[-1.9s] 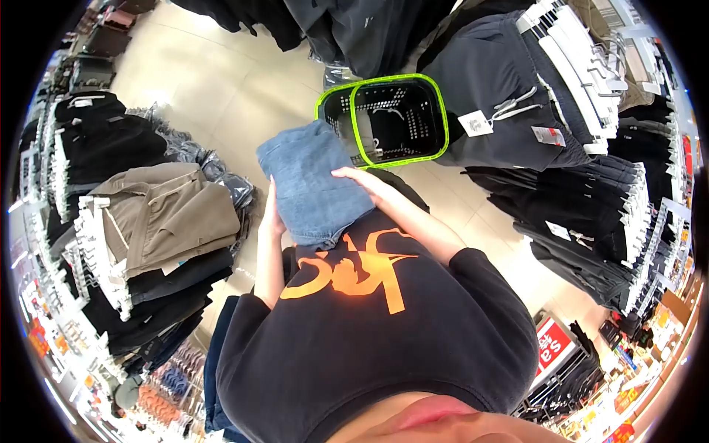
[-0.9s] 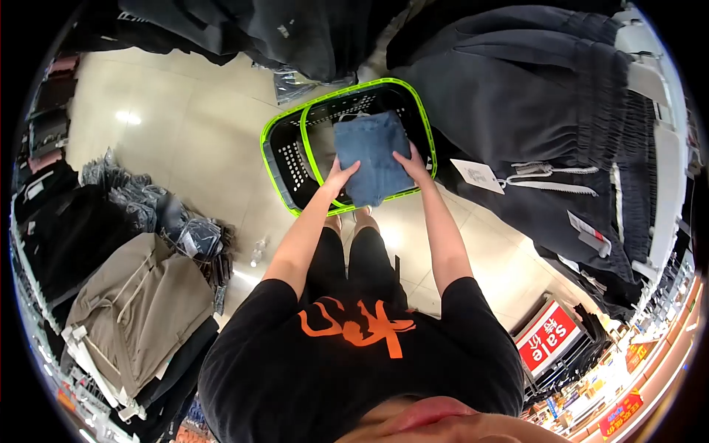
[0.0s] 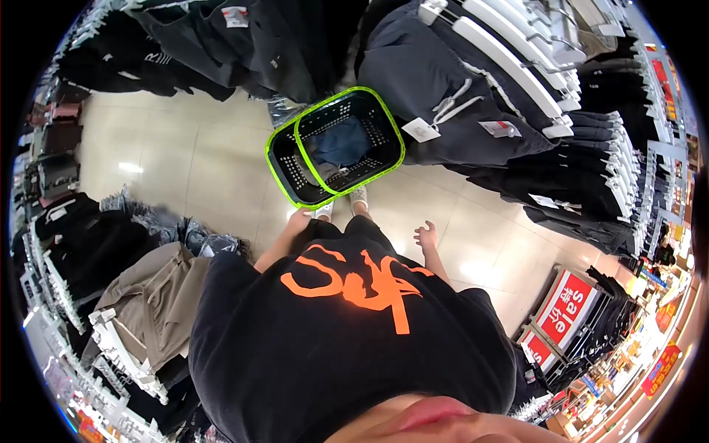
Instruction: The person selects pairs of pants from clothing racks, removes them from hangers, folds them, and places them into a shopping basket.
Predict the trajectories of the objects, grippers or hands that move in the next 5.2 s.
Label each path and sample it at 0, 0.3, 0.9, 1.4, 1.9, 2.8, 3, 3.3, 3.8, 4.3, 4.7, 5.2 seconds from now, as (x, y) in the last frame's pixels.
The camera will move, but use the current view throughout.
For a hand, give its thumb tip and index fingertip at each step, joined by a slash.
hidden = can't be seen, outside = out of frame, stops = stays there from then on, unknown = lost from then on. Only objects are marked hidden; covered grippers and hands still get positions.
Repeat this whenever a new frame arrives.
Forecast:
folded blue denim pants: (340, 143) (340, 143) (340, 143) (339, 141) (341, 142) (335, 166) (339, 160) (348, 159) (354, 150) (351, 142) stops
left hand: (309, 217)/(308, 209) (308, 215)/(307, 209) (349, 177)/(348, 171) (349, 183)/(348, 181) (348, 183)/(346, 183) (313, 156)/(327, 154) (309, 156)/(325, 154) (319, 152)/(332, 155) (330, 141)/(335, 143) (331, 138)/(335, 142) (339, 168)/(337, 167) (319, 214)/(318, 219)
right hand: (418, 229)/(425, 221) (388, 218)/(392, 206) (366, 145)/(371, 137) (351, 132)/(359, 124) (355, 132)/(361, 129) (342, 169)/(338, 161) (353, 152)/(351, 141) (365, 142)/(361, 143) (365, 138)/(366, 137) (357, 137)/(363, 126) (356, 162)/(355, 152) (439, 233)/(444, 224)

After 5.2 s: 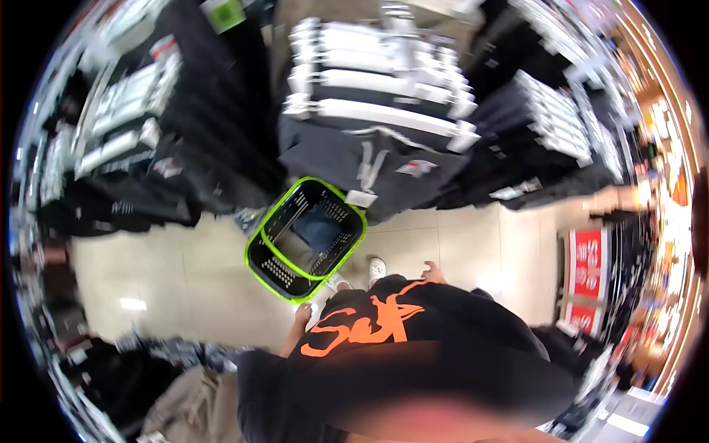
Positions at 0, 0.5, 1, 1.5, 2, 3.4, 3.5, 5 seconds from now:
left hand: (311, 303)/(312, 307) (340, 273)/(339, 277) (472, 240)/(472, 239) (462, 208)/(459, 210) (491, 217)/(488, 219) (568, 252)/(564, 254) (572, 262)/(568, 263) (581, 332)/(580, 336)
right hand: (422, 275)/(424, 263) (449, 285)/(450, 278) (463, 359)/(461, 357) (449, 317)/(443, 319) (503, 282)/(502, 279) (558, 320)/(554, 329) (561, 327)/(557, 336) (582, 342)/(575, 351)

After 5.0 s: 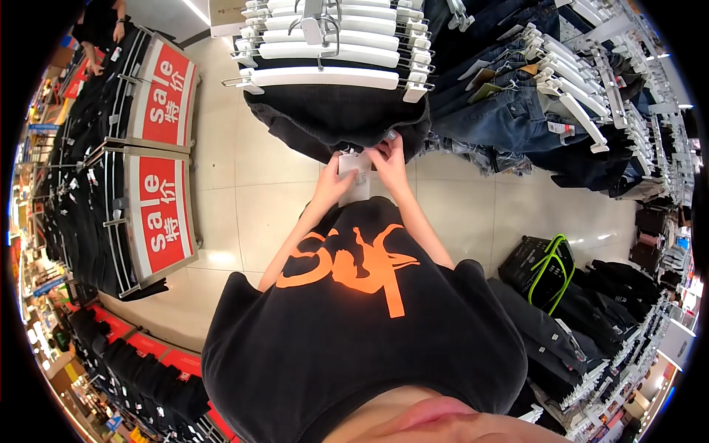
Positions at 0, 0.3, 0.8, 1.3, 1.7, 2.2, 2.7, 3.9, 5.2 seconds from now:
left hand: (357, 172)/(349, 157) (371, 168)/(365, 151) (373, 158)/(360, 152) (367, 142)/(358, 136) (357, 146)/(347, 148) (347, 151)/(343, 157) (349, 153)/(346, 154) (311, 158)/(311, 159) (295, 144)/(334, 126)
right hand: (368, 149)/(382, 129) (388, 153)/(388, 141) (366, 161)/(392, 148) (373, 166)/(377, 159) (377, 166)/(379, 161) (377, 166)/(391, 156) (353, 183)/(361, 184) (349, 191)/(350, 176) (332, 211)/(356, 180)

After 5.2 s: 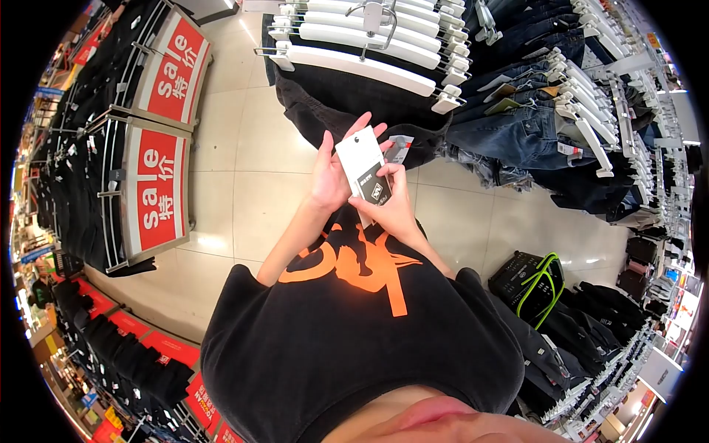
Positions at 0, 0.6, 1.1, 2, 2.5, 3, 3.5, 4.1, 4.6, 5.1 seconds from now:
black elastic-waist pants: (360, 112) (353, 119) (341, 110) (336, 124) (347, 133) (335, 130) (340, 140) (338, 137) (336, 124) (331, 124)
left hand: (328, 129)/(369, 116) (362, 181)/(374, 160) (306, 133)/(307, 113) (277, 121)/(279, 77) (292, 139)/(290, 105) (289, 147)/(257, 114) (352, 152)/(347, 147) (345, 137)/(342, 146) (346, 181)/(352, 177) (339, 182)/(344, 179)
right hand: (353, 203)/(381, 175) (344, 177)/(365, 156) (361, 134)/(366, 118) (299, 174)/(302, 144) (341, 161)/(353, 143) (390, 150)/(395, 137) (387, 169)/(383, 154) (375, 162)/(386, 151) (370, 172)/(357, 163) (355, 180)/(343, 176)

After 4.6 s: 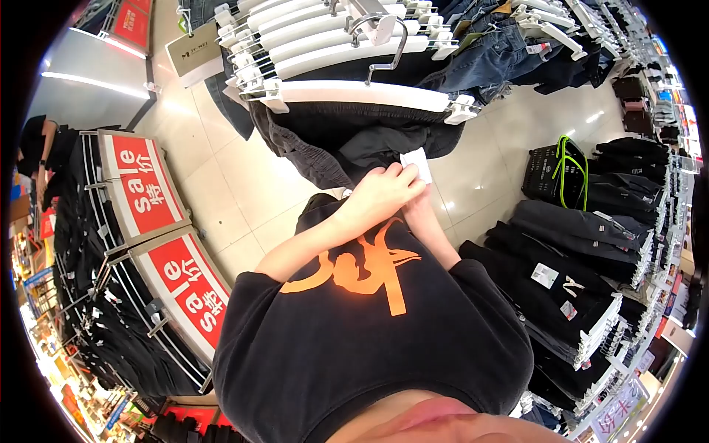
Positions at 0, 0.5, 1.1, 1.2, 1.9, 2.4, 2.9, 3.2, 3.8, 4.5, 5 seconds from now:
black elastic-waist pants: (360, 144) (354, 146) (350, 156) (349, 156) (380, 156) (417, 149) (419, 157) (420, 156) (362, 132) (352, 148) (355, 152)
left hand: (406, 191)/(411, 185) (396, 194)/(400, 189) (384, 212)/(391, 207) (383, 213)/(389, 210) (389, 180)/(385, 190) (412, 179)/(411, 191) (433, 190)/(423, 199) (434, 200)/(424, 205) (322, 144)/(285, 133) (318, 137)/(300, 131) (321, 144)/(304, 131)
right hand: (411, 168)/(397, 168) (403, 183)/(392, 185) (387, 184)/(382, 187) (389, 184)/(386, 187) (430, 158)/(407, 156) (458, 152)/(449, 152) (458, 160)/(447, 153) (461, 164)/(451, 159) (440, 140)/(450, 130) (324, 122)/(320, 90) (289, 151)/(303, 111)

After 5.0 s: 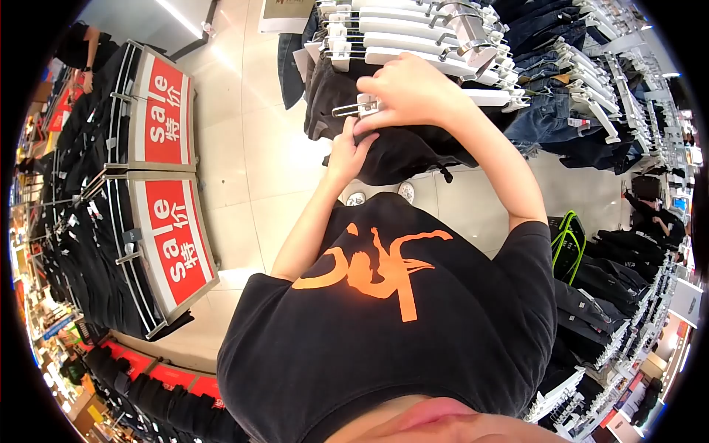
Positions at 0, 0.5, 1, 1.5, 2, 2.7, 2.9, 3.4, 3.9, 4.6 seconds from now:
black elastic-waist pants: (401, 153) (401, 152) (408, 141) (404, 146) (368, 182) (377, 189) (398, 203) (508, 250) (568, 285) (625, 273)
left hand: (375, 133)/(363, 116) (368, 142)/(364, 126) (358, 137)/(355, 127) (353, 141)/(349, 131) (381, 175)/(367, 174) (376, 254)/(357, 222) (410, 266)/(397, 234) (488, 219)/(481, 210) (572, 230)/(574, 234) (629, 227)/(631, 236)
right hand: (356, 124)/(380, 95) (347, 101)/(370, 80) (497, 99)/(495, 101) (517, 102)/(502, 101) (516, 116)/(509, 111) (423, 174)/(433, 165) (427, 196)/(425, 190) (538, 265)/(540, 263) (576, 320)/(578, 322) (618, 305)/(621, 301)

